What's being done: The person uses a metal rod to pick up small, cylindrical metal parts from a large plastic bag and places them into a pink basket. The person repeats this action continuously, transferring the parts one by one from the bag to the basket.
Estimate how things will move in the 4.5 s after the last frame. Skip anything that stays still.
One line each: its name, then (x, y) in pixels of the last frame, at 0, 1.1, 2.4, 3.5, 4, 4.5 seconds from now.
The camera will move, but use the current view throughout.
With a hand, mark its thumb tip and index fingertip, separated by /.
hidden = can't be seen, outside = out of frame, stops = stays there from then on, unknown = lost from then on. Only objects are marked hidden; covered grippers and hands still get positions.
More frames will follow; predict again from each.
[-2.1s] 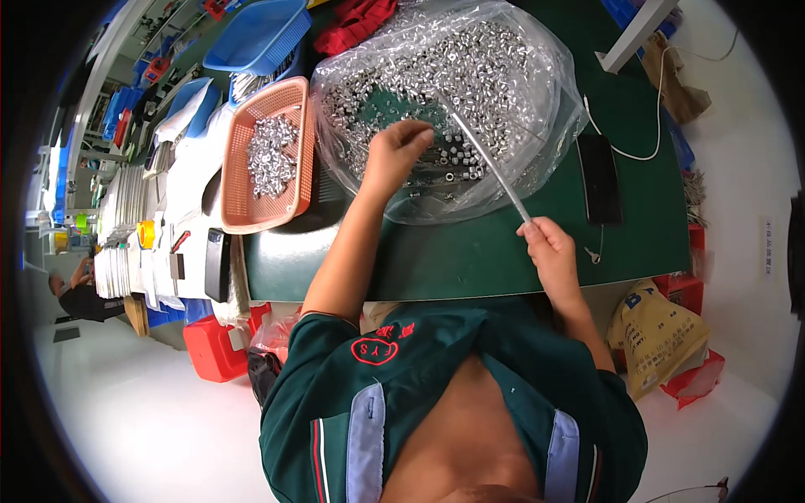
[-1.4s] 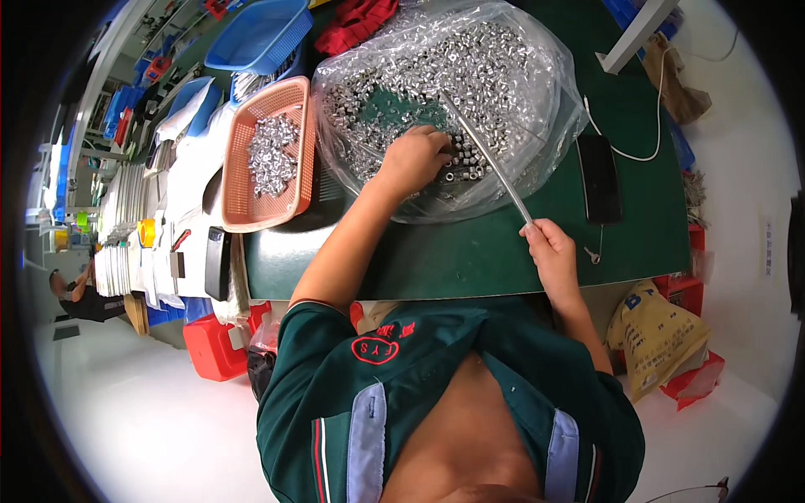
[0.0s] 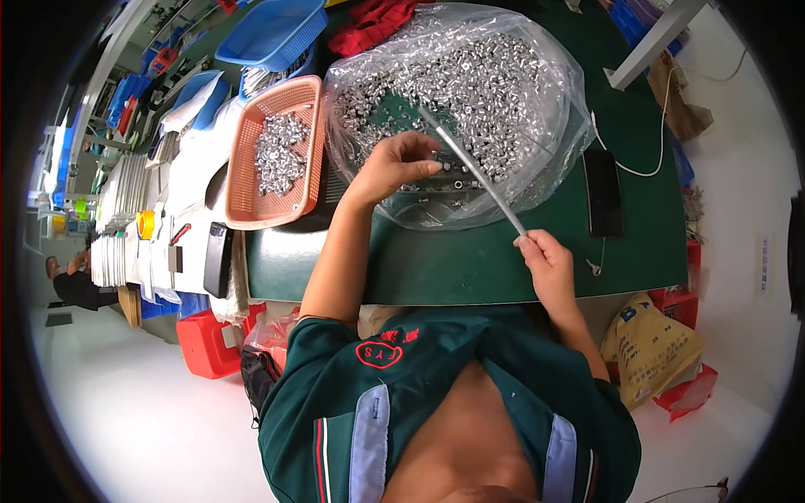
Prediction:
thin metal rod: (478, 172) (468, 187) (497, 174) (470, 188) (483, 183) (496, 177)
small cylindrical metal part: (436, 158) (413, 132) hidden hidden hidden hidden
left hand: (438, 165)/(437, 154) (402, 135)/(401, 130) (452, 153)/(458, 142) (403, 130)/(411, 127) (431, 144)/(431, 137) (450, 145)/(446, 139)

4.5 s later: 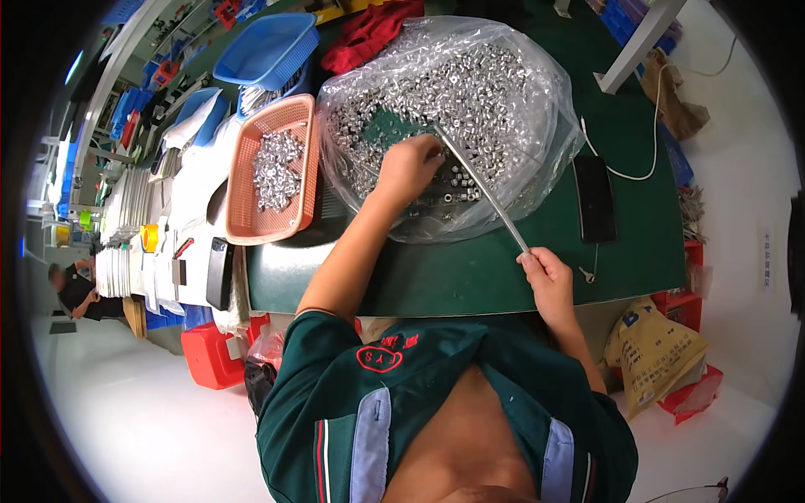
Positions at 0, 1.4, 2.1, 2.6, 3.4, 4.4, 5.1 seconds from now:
thin metal rod: (485, 189) (409, 186) (305, 173) (326, 198) (506, 141) stops
left hand: (441, 159)/(437, 152) (347, 154)/(373, 150) (318, 161)/(339, 171) (276, 147)/(297, 148) (467, 181)/(470, 170) (448, 186)/(452, 147) (380, 131)/(375, 127)
right hand: (525, 257)/(521, 259) (467, 243)/(464, 252) (323, 181)/(331, 196) (325, 226)/(330, 242) (528, 217)/(523, 226) (527, 226)/(525, 234) (527, 228)/(524, 234)

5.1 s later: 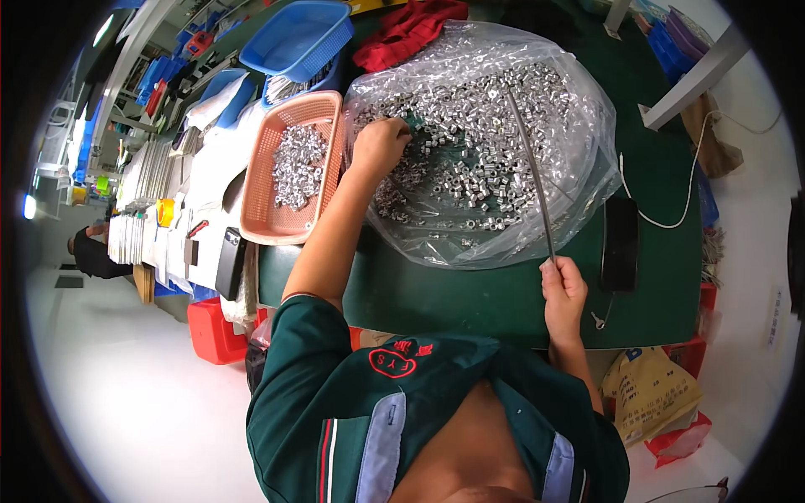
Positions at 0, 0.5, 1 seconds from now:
thin metal rod: (535, 172) (510, 183) (494, 194)
small cylindrical metal part: hidden (409, 124) (423, 138)
right hand: (546, 264)/(543, 269) (538, 267)/(535, 270) (523, 276)/(523, 275)

